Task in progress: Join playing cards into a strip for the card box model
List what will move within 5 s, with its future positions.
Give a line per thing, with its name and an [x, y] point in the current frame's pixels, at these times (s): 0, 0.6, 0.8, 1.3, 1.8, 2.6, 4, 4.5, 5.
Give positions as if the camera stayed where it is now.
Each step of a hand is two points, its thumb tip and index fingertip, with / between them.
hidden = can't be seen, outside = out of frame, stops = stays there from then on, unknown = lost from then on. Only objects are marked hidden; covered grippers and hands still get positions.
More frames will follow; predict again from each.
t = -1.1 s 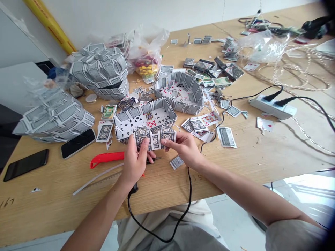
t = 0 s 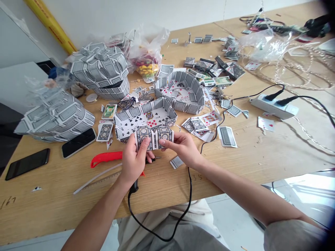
left hand: [150, 137]/[145, 142] [152, 139]/[146, 142] [153, 140]/[147, 142] [152, 138]/[147, 143] [152, 138]/[147, 143] [155, 140]/[150, 143] [154, 142]/[148, 144] [146, 138]/[140, 128] [148, 141]/[148, 134]
right hand: [158, 143]/[160, 144] [159, 143]/[161, 145] [159, 144]/[162, 146] [159, 143]/[162, 145] [160, 143]/[163, 144] [161, 141]/[164, 144] [159, 144]/[162, 145] [161, 143]/[163, 142] [165, 136]/[166, 131]

